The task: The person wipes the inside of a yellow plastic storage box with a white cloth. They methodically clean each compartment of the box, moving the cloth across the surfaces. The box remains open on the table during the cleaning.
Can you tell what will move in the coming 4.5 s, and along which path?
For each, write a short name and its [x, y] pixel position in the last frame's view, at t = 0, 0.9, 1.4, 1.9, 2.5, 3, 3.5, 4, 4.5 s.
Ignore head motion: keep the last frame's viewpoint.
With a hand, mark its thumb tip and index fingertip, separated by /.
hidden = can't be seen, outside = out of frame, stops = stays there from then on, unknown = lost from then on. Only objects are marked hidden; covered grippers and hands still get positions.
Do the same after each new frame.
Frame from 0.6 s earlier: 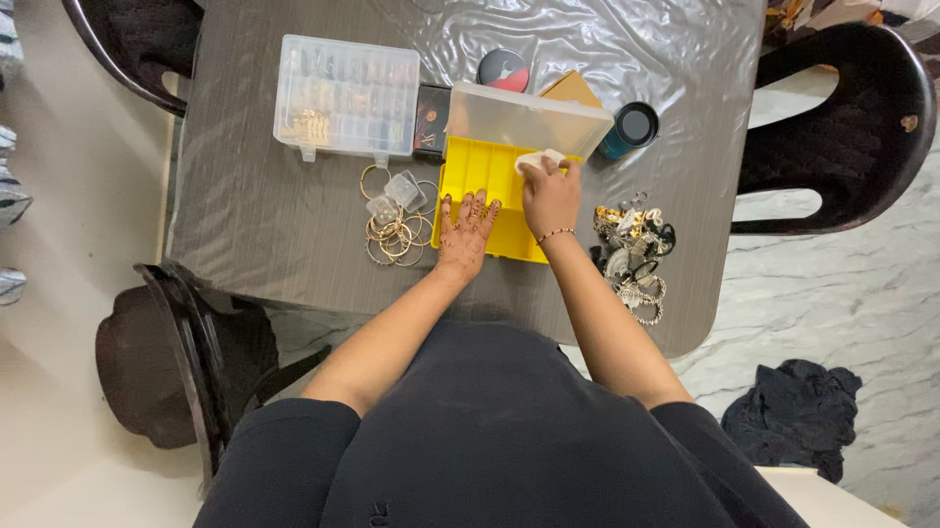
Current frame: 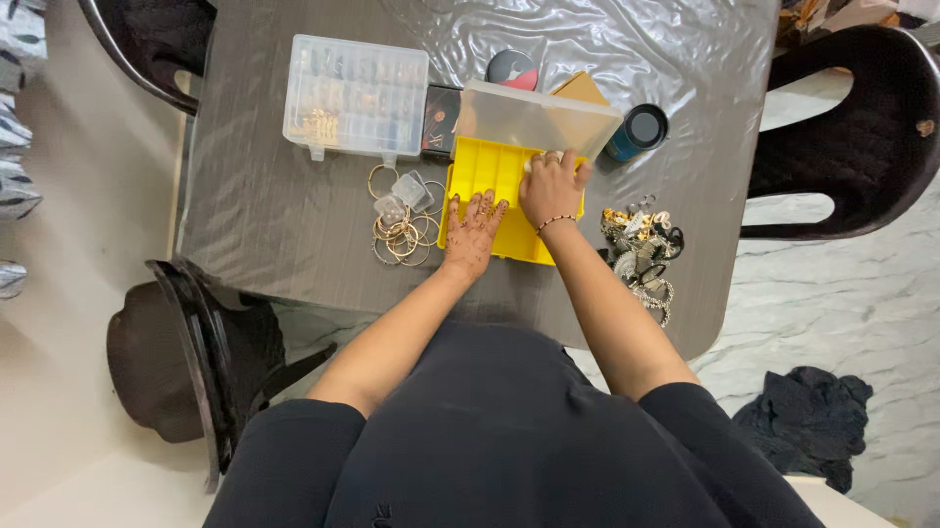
white cloth: [546, 158] [531, 217] [532, 214] [542, 209] [568, 219] [521, 208] [578, 215] [501, 229] [561, 241]
right hand: [529, 180]/[538, 163] [541, 225]/[529, 207] [540, 221]/[532, 207] [528, 247]/[527, 217] [538, 256]/[553, 222] [497, 260]/[508, 220] [543, 260]/[564, 220] [480, 265]/[482, 226] [546, 273]/[563, 230]

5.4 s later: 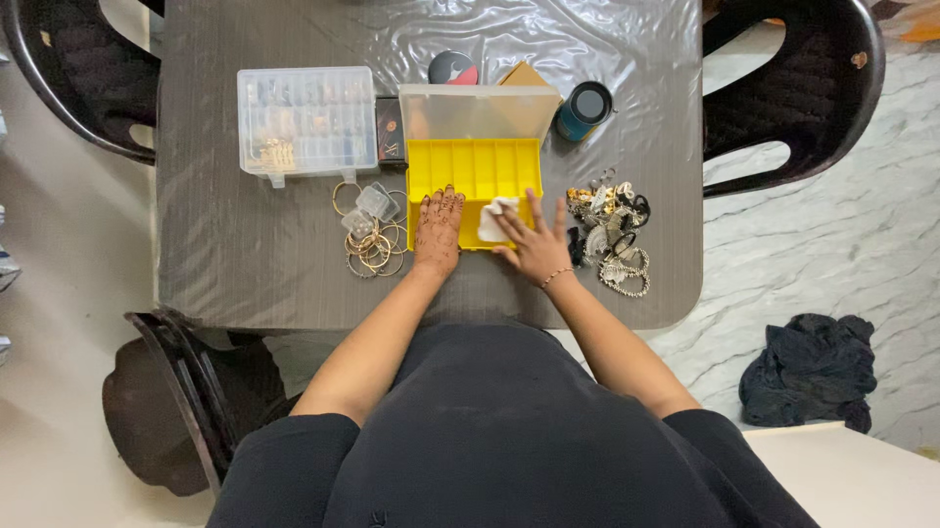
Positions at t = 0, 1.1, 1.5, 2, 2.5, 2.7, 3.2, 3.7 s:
white cloth: [496, 220] [496, 225] [506, 232] [415, 221] [481, 228] [515, 225] [535, 190] [523, 162]
right hand: [493, 252]/[493, 209] [493, 257]/[496, 213] [497, 268]/[501, 224] [444, 256]/[437, 220] [488, 260]/[480, 216] [514, 257]/[518, 209] [532, 218]/[537, 180] [510, 188]/[514, 156]

